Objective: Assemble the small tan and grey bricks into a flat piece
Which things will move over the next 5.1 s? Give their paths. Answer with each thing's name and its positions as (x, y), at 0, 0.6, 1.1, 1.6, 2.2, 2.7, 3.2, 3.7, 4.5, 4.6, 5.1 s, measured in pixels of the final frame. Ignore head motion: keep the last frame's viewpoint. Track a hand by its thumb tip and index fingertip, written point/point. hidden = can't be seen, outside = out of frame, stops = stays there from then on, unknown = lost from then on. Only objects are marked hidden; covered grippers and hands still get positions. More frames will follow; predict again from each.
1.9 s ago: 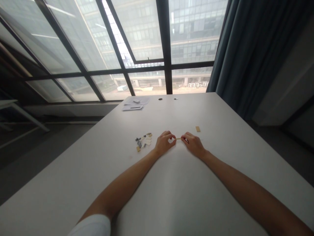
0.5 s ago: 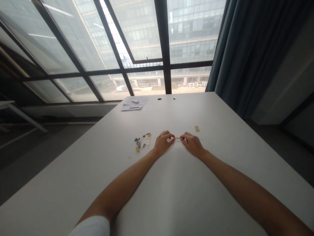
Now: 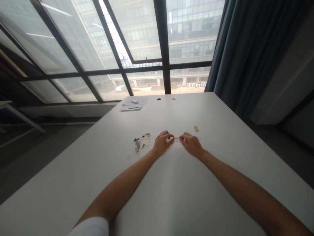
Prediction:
right hand: (181, 139)/(179, 140) (181, 139)/(179, 139) (181, 139)/(179, 140) (181, 139)/(179, 140) (179, 142)/(179, 141) (179, 142)/(178, 142) (178, 144)/(176, 139) (178, 145)/(175, 139) stops

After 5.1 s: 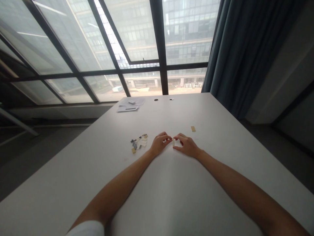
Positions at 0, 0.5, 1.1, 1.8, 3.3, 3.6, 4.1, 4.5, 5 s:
thin tan brick strip: (174, 143) (174, 143) (174, 143) (174, 140) (195, 128) (196, 129) (195, 129) (194, 129) (192, 130)
left hand: (172, 140)/(172, 140) (172, 140)/(172, 140) (172, 140)/(172, 140) (171, 140)/(171, 140) (187, 129)/(188, 129) (188, 129)/(189, 129) (190, 130)/(190, 129) (188, 130)/(189, 129) (186, 130)/(186, 130)
right hand: (175, 147)/(174, 140) (175, 147)/(174, 140) (175, 147)/(174, 140) (175, 144)/(176, 138) (198, 132)/(196, 126) (199, 129)/(197, 128) (196, 129)/(195, 128) (195, 129)/(194, 129) (194, 130)/(193, 130)

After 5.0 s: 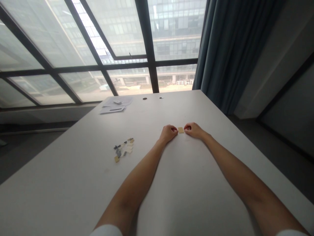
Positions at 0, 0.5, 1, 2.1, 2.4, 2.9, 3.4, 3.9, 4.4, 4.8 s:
right hand: (185, 131)/(184, 130) (185, 132)/(184, 131) (185, 132)/(184, 131) (186, 130)/(184, 130) (186, 128)/(183, 130) (186, 127)/(183, 130) (186, 127)/(183, 130) (186, 127)/(183, 130) (186, 127)/(183, 130) (192, 122)/(188, 125)

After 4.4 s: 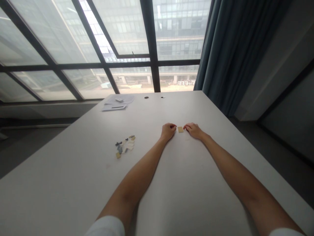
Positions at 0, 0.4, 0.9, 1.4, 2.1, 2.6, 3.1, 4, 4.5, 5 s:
small cream brick strip: hidden hidden hidden hidden hidden hidden hidden hidden (131, 141) (156, 135)
left hand: (175, 127)/(176, 127) (175, 127)/(177, 127) (175, 127)/(177, 127) (175, 127)/(177, 127) (171, 117)/(172, 117) (145, 125)/(145, 126) (131, 141)/(127, 140) (137, 143)/(130, 141) (134, 143)/(131, 140) (155, 136)/(155, 130)
right hand: (186, 127)/(183, 129) (192, 122)/(189, 124) stops

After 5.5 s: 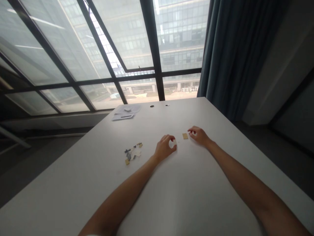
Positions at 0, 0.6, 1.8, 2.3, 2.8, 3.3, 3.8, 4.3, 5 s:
right hand: (190, 133)/(188, 132) (180, 146)/(177, 141) stops

